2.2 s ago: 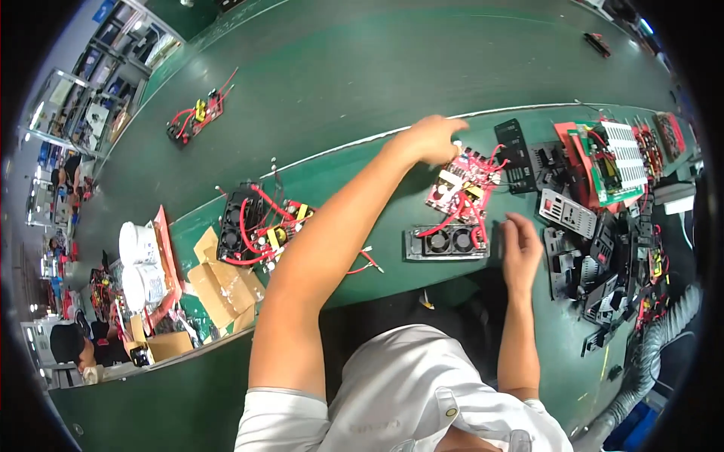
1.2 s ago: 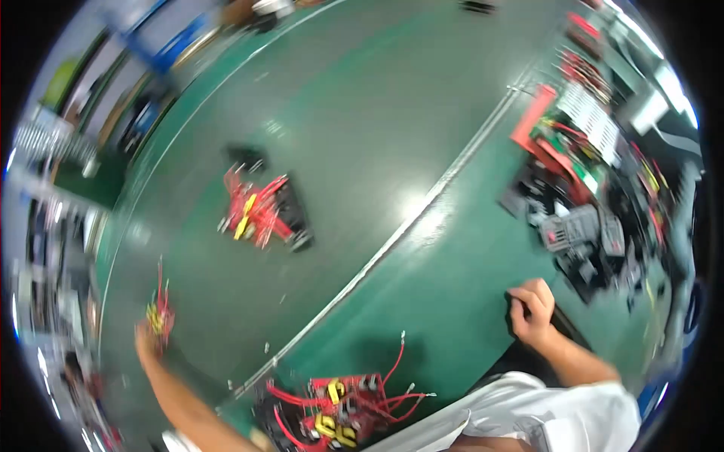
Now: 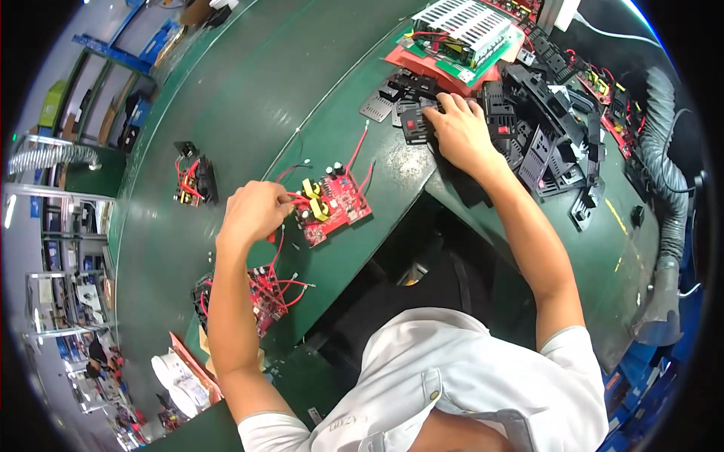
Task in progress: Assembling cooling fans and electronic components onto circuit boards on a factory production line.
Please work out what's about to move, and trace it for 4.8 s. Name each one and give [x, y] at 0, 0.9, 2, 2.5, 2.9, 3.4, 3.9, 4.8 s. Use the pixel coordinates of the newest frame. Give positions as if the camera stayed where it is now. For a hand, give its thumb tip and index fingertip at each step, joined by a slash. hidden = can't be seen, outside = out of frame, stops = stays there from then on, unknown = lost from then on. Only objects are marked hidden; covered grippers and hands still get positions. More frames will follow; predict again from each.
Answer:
red circuit board with wired dual fan: [326, 207] [295, 203] [295, 203] [295, 203] [318, 186] [292, 174] [294, 175] [297, 185]
black vented end panel with red switch: [428, 124] [371, 151] [396, 169] [395, 153] [386, 136] [379, 134] [368, 135] [369, 138]
left hand: [285, 205]/[279, 201] [331, 195]/[306, 160] [384, 203]/[381, 185] [350, 146]/[344, 130] [342, 143]/[342, 130] [349, 149]/[351, 137] [350, 149]/[349, 145] [320, 126]/[322, 118]
right hand: [444, 127]/[429, 110] [387, 126]/[372, 130] [411, 150]/[390, 142] [390, 147]/[378, 149] [384, 121]/[374, 123] [377, 130]/[368, 135] [361, 145]/[363, 124] [366, 142]/[363, 142]

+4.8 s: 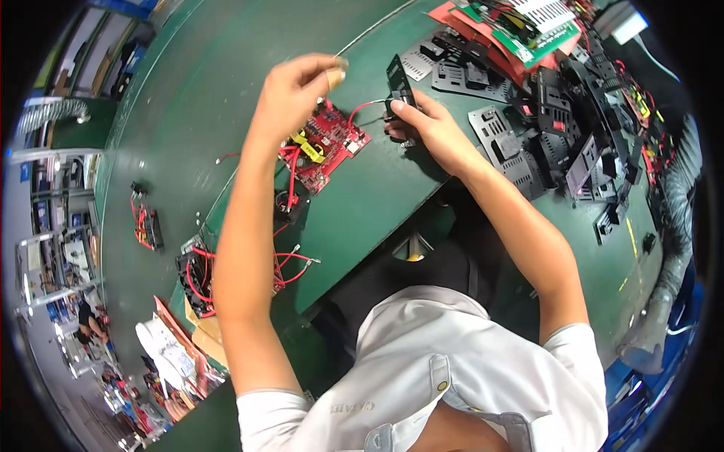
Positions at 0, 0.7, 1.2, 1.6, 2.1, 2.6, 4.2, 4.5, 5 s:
red circuit board with wired dual fan: [317, 147] [308, 135] [308, 134] [300, 141] [292, 162] [285, 169] [288, 164] [268, 166] [295, 143]
left hand: [343, 74]/[346, 65] [358, 127]/[362, 116] [361, 130]/[362, 120] [363, 138]/[366, 128] [253, 169]/[231, 154] [272, 185]/[247, 165] [260, 172]/[248, 151] [250, 159]/[238, 140] [286, 184]/[286, 165]
right hand: [396, 101]/[390, 100] [389, 94]/[377, 101] [382, 101]/[370, 102] [377, 114]/[391, 83] [375, 87]/[372, 51] [286, 167]/[278, 165] [286, 126]/[287, 122] [338, 138]/[331, 133] [347, 155]/[317, 138]

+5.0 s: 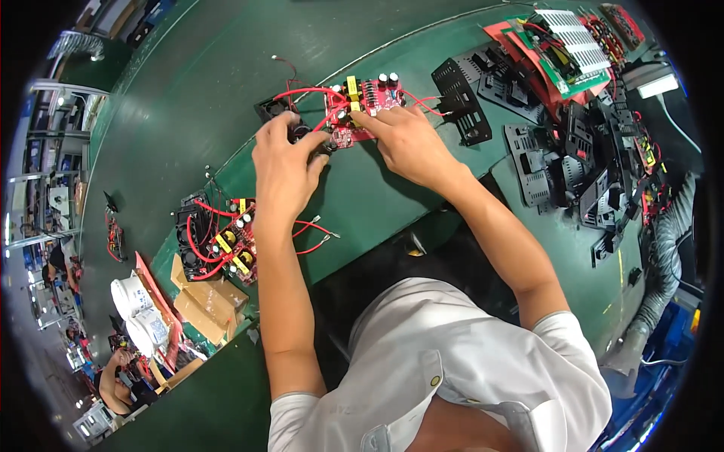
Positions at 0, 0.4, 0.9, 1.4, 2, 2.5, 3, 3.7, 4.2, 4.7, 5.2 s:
red circuit board with wired dual fan: [356, 108] [358, 117] [358, 116] [372, 112] [368, 105] [367, 104] [359, 108] stops
black vented end panel with red switch: [462, 102] [462, 102] [462, 102] [462, 102] [462, 102] [450, 107] [411, 98] [415, 99] [412, 96] [411, 100] [429, 89]
left hand: [315, 153]/[321, 133] [323, 143]/[321, 131] [326, 129]/[324, 121] [382, 139]/[381, 112] [394, 129]/[397, 118] [402, 133]/[409, 120] [404, 138]/[410, 126] [407, 138]/[409, 126] [405, 138]/[407, 128] [406, 141]/[406, 120] [385, 138]/[398, 88]
right hand: [384, 138]/[360, 114] [389, 146]/[364, 129] [385, 149]/[364, 129] [399, 121]/[393, 111] [403, 122]/[405, 128] [463, 140]/[461, 121] [429, 134]/[430, 110] [429, 134]/[432, 110] [427, 135]/[428, 110] [426, 137]/[427, 112] [390, 143]/[399, 123]

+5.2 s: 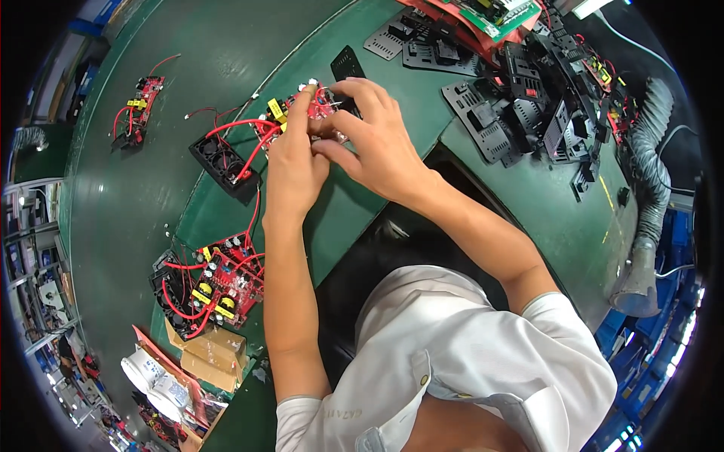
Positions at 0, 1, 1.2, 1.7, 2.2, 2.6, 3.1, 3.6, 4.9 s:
red circuit board with wired dual fan: [283, 118] [290, 115] [289, 115] [289, 116] [290, 116] [278, 136] [159, 99] [122, 213] [122, 213]
black vented end panel with red switch: [348, 77] [360, 86] [360, 92] [336, 89] [336, 88] [353, 100] [224, 123] [157, 198] [157, 198]
red circuit board with wired dual fan: [136, 113] [136, 113] [136, 113] [136, 113] [136, 113] [136, 113] [136, 113] [136, 113] [296, 155]
left hand: [320, 141]/[316, 86] [332, 134]/[335, 120] [329, 136]/[331, 120] [341, 135]/[338, 123] [344, 136]/[342, 126] [242, 156]/[187, 131] [170, 73]/[170, 67] [115, 198]/[107, 202] [231, 178]/[200, 150]
right hand: [325, 146]/[327, 122] [348, 131]/[352, 123] [356, 128]/[372, 90] [361, 127]/[356, 100] [362, 132]/[357, 102] [362, 143]/[370, 106] [373, 137]/[371, 107] [387, 163]/[376, 145] [446, 3]/outside

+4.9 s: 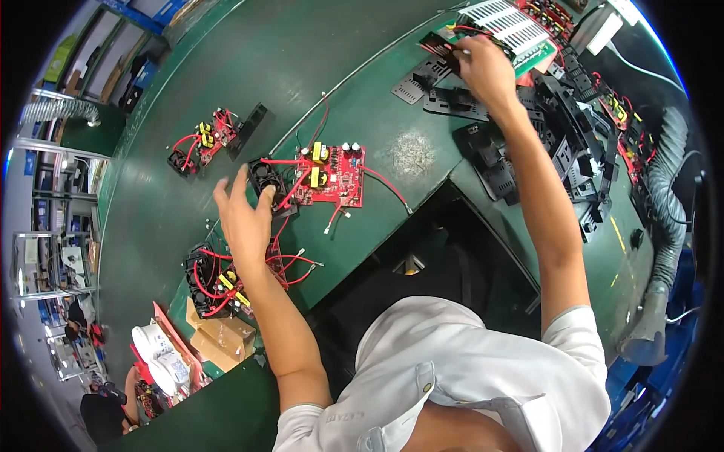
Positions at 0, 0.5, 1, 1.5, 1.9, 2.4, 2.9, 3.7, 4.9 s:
red circuit board with wired dual fan: [320, 176] [324, 175] [306, 173] [306, 173] [306, 173] [306, 173] [331, 164] [306, 154] [305, 154]
black vented end panel with red switch: [445, 52] [419, 134] [394, 158] [392, 181] [399, 163] [411, 160] [428, 126] [410, 112] [400, 122]
left hand: [269, 191]/[246, 164] [303, 179]/[301, 140] [328, 168]/[308, 135] [386, 181]/[362, 133] [358, 182]/[358, 153] [364, 182]/[361, 153] [330, 168]/[329, 151] [378, 145]/[378, 137] [376, 133]/[378, 124]
right hand: [457, 51]/[456, 43] [420, 113]/[424, 120] [430, 156]/[411, 157] [402, 153]/[402, 117] [415, 137]/[409, 130] [430, 141]/[412, 136] [431, 102]/[413, 114] [409, 109]/[401, 106] [399, 132]/[390, 116]

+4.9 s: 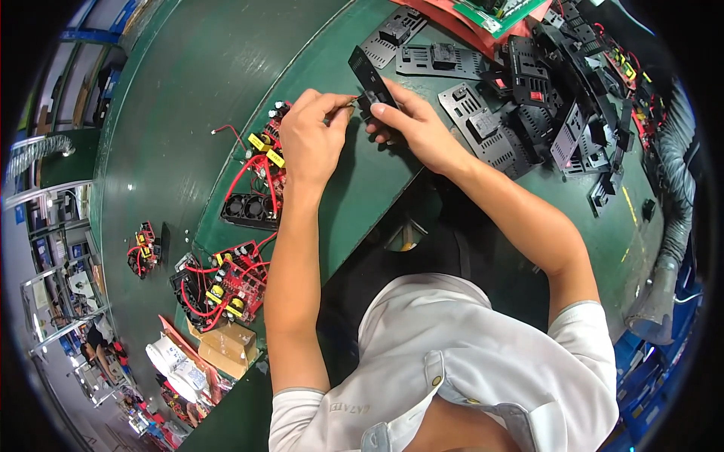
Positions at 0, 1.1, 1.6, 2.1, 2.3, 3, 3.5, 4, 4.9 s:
red circuit board with wired dual fan: [267, 147] [291, 157] [261, 147] [263, 146] [261, 145] [286, 153] [304, 157] [288, 157] [288, 149]
black vented end panel with red switch: [374, 90] [380, 98] [349, 94] [349, 90] [350, 90] [373, 91] [359, 100] stops
left hand: [346, 108]/[347, 97] [318, 71]/[324, 56] [331, 128]/[331, 117] [332, 128]/[333, 117] [329, 128]/[331, 116] [273, 124]/[266, 107] [242, 164]/[237, 160] [242, 164]/[230, 152] [264, 229]/[253, 182]
right hand: [373, 105]/[362, 85] [373, 113]/[376, 93] [343, 97]/[334, 96] [345, 103]/[341, 80] [341, 106]/[346, 78] [373, 104]/[373, 76] [254, 136]/[264, 127] [275, 124]/[280, 118] [303, 192]/[291, 176]

